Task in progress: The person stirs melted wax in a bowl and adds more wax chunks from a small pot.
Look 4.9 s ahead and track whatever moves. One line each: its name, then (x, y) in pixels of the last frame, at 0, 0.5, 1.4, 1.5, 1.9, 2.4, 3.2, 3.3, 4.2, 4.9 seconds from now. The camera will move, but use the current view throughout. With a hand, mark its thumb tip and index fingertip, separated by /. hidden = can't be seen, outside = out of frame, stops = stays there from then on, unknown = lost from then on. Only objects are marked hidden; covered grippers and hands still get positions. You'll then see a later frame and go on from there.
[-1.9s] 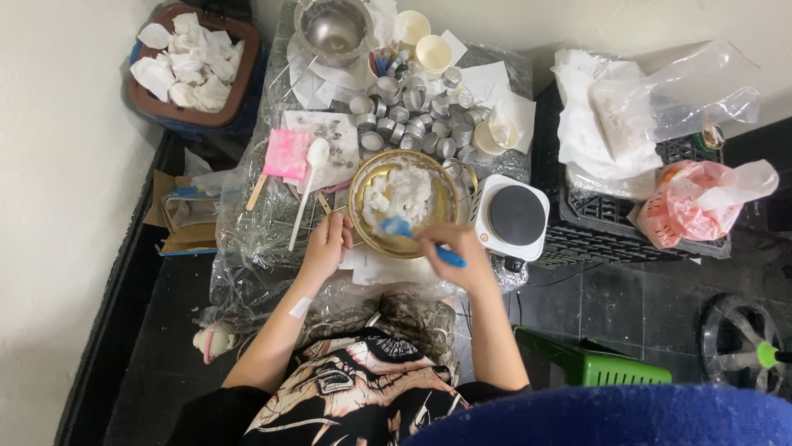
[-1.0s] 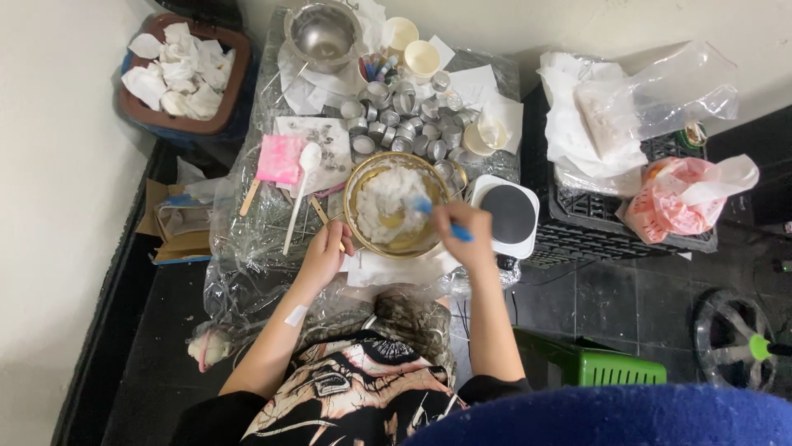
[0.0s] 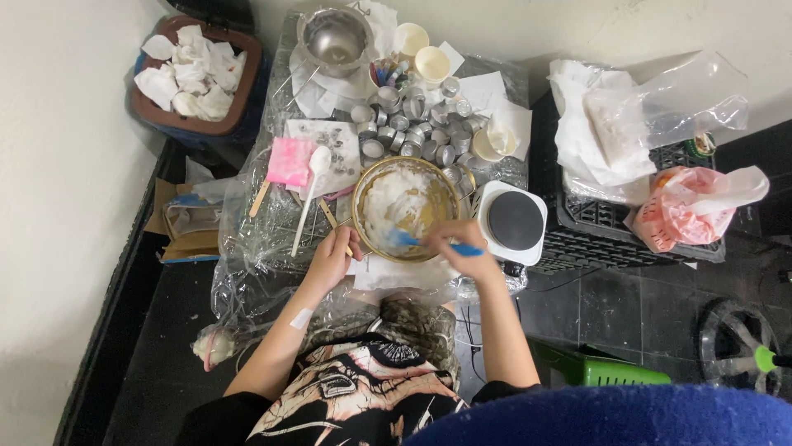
blue spatula: (436, 244) (455, 224) (412, 182) (417, 188) (474, 208) (456, 212) (469, 233) (459, 238) (411, 222) (463, 226)
left hand: (344, 229)/(357, 241) (350, 234)/(360, 246) (349, 231)/(356, 228) (348, 230)/(355, 233) (356, 235)/(361, 236) (360, 237)/(365, 237) (347, 223)/(358, 229) (347, 223)/(358, 229) (373, 238)/(372, 236) (348, 232)/(351, 231)
right hand: (436, 234)/(431, 234) (454, 208)/(446, 223) (409, 172)/(406, 168) (412, 180)/(407, 177) (471, 200)/(469, 205) (462, 213)/(461, 213) (470, 218)/(465, 224) (459, 222)/(455, 230) (425, 216)/(403, 222) (477, 222)/(472, 219)

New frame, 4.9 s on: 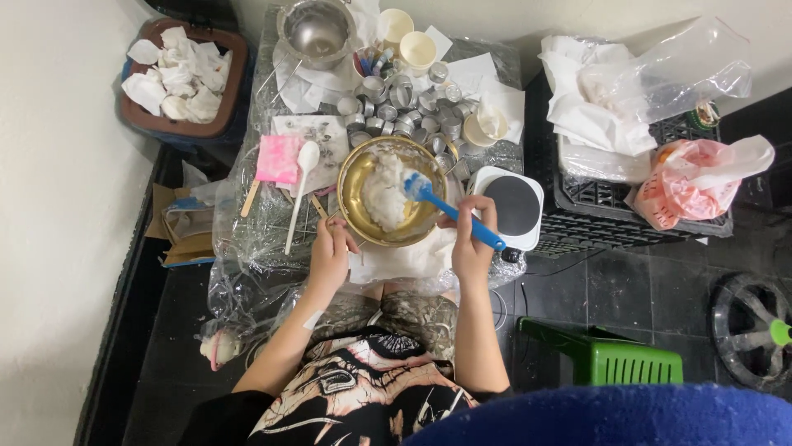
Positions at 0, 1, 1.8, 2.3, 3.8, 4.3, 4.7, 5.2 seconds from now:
blue spatula: (453, 213) (433, 242) (420, 227) (423, 230) (446, 203) (459, 226) (473, 216) (460, 216)
gold metal bowl with handles: (392, 191) (395, 196) (401, 201) (398, 207) (396, 211) (386, 211) (395, 174) (395, 174)
left hand: (339, 225)/(343, 224) (339, 225)/(342, 223) (338, 222)/(343, 222) (338, 223)/(342, 223) (343, 228)/(347, 224) (340, 225)/(344, 230) (310, 105)/(284, 82) (325, 99)/(308, 90)
right hand: (467, 208)/(462, 206) (429, 254)/(429, 249) (419, 236)/(418, 231) (416, 235)/(414, 228) (450, 196)/(444, 204) (481, 215)/(461, 227) (492, 216)/(482, 217) (469, 215)/(463, 215)

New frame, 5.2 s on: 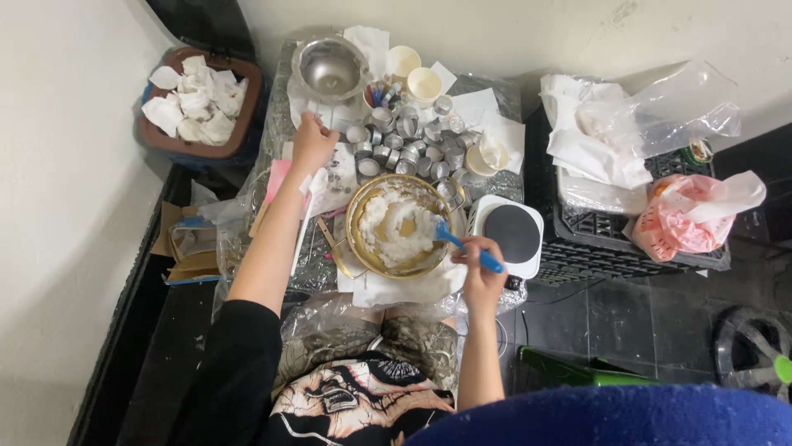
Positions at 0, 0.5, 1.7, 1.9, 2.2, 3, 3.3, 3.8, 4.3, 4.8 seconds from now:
blue spatula: (464, 247) (429, 258) (482, 246) (482, 244) (436, 248) (493, 232) (451, 235) (460, 236) (459, 240) (460, 222)
small steel pot with wire handle: (330, 69) (313, 84) (344, 158) (350, 165) (358, 175) (375, 176) (397, 188) (399, 191) (401, 197) (335, 166)
left hand: (336, 130)/(320, 121) (323, 158)/(307, 152) (327, 243)/(300, 246) (332, 246)/(303, 249) (340, 251)/(314, 256) (352, 253)/(336, 257) (370, 261)/(352, 264) (369, 263)/(350, 267) (367, 263)/(349, 267) (324, 246)/(310, 253)
right hand: (473, 246)/(467, 246) (438, 258)/(432, 253) (496, 248)/(499, 240) (500, 242)/(500, 240) (460, 247)/(459, 248) (521, 252)/(521, 252) (464, 266)/(470, 262) (477, 261)/(483, 259) (478, 265)/(489, 267) (471, 229)/(475, 229)

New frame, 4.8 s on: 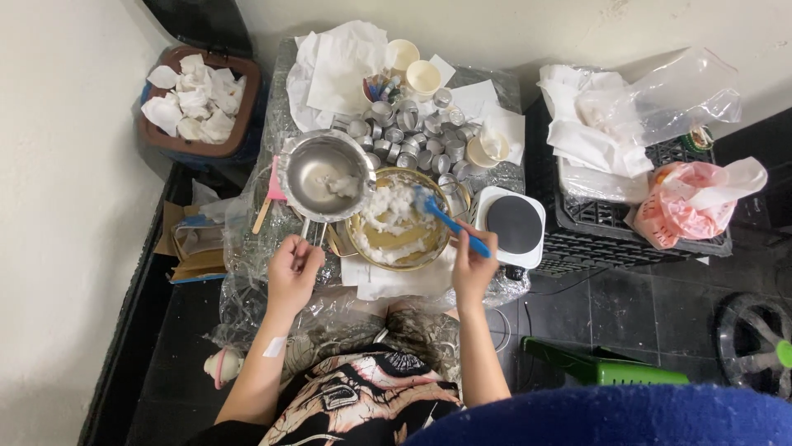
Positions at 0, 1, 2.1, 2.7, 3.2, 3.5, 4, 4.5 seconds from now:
blue spatula: (453, 224) (439, 237) (476, 226) (406, 202) (435, 190) (439, 185) (463, 186) (407, 190)
small steel pot with wire handle: (327, 175) (319, 175) (342, 181) (324, 178) (313, 173) stops
left hand: (320, 251)/(306, 258) (319, 248)/(305, 253) (328, 251)/(315, 259) (306, 249)/(302, 258) (299, 247)/(297, 254) (300, 248)/(301, 254) (290, 246)/(299, 252) (288, 246)/(297, 252)
right hand: (463, 231)/(467, 231) (461, 249)/(462, 251) (502, 241)/(505, 241) (423, 210)/(421, 203) (441, 192)/(440, 184) (441, 189)/(440, 181) (466, 181)/(467, 181) (412, 187)/(411, 189)

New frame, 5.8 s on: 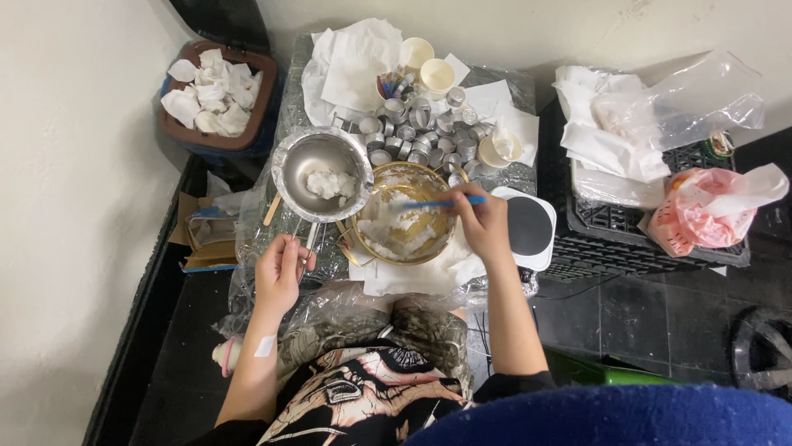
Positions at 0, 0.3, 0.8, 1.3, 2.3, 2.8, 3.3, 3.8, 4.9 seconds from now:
blue spatula: (439, 203) (414, 212) (420, 207) (480, 211) (418, 248) (478, 229) (431, 231) (458, 243) (455, 227)
small steel pot with wire handle: (322, 173) (320, 172) (326, 174) (327, 175) (320, 172) (345, 181) (375, 193) (321, 174) (318, 172)
left hand: (293, 242)/(302, 250) (292, 241)/(301, 250) (298, 242)/(306, 248) (299, 243)/(308, 248) (295, 238)/(305, 241) (315, 247)/(321, 253) (337, 254)/(340, 264) (300, 242)/(307, 249) (299, 241)/(306, 249)
right hand: (454, 193)/(444, 197) (416, 214)/(413, 212) (425, 205)/(424, 203) (498, 184)/(487, 200) (446, 255)/(438, 254) (510, 258)/(505, 249) (448, 265)/(450, 257) (478, 246)/(475, 248) (487, 240)/(477, 236)

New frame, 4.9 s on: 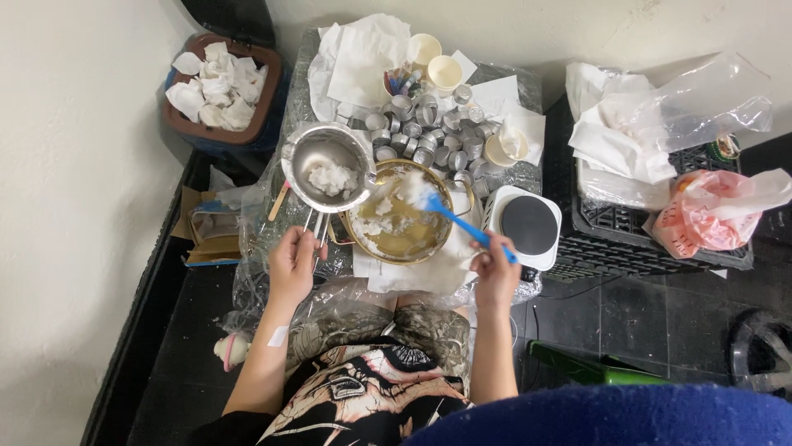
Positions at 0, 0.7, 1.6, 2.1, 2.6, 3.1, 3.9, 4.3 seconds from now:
blue spatula: (464, 224) (449, 224) (405, 190) (420, 188) (468, 219) (422, 256) (479, 233) (425, 237)
small steel pot with wire handle: (328, 166) (382, 191) (330, 172) (345, 159) (347, 158) (365, 163) (352, 164) (390, 183)
left hand: (309, 235)/(315, 243) (345, 252)/(350, 260) (297, 238)/(307, 242) (314, 225)/(323, 233) (325, 227)/(329, 239) (343, 237)/(341, 247) (328, 236)/(329, 248) (352, 249)/(350, 260)
right hand: (496, 237)/(486, 233) (473, 254)/(471, 246) (424, 174)/(416, 182) (441, 162)/(435, 170) (488, 194)/(480, 203) (453, 257)/(442, 263) (505, 252)/(496, 251) (432, 268)/(439, 265)

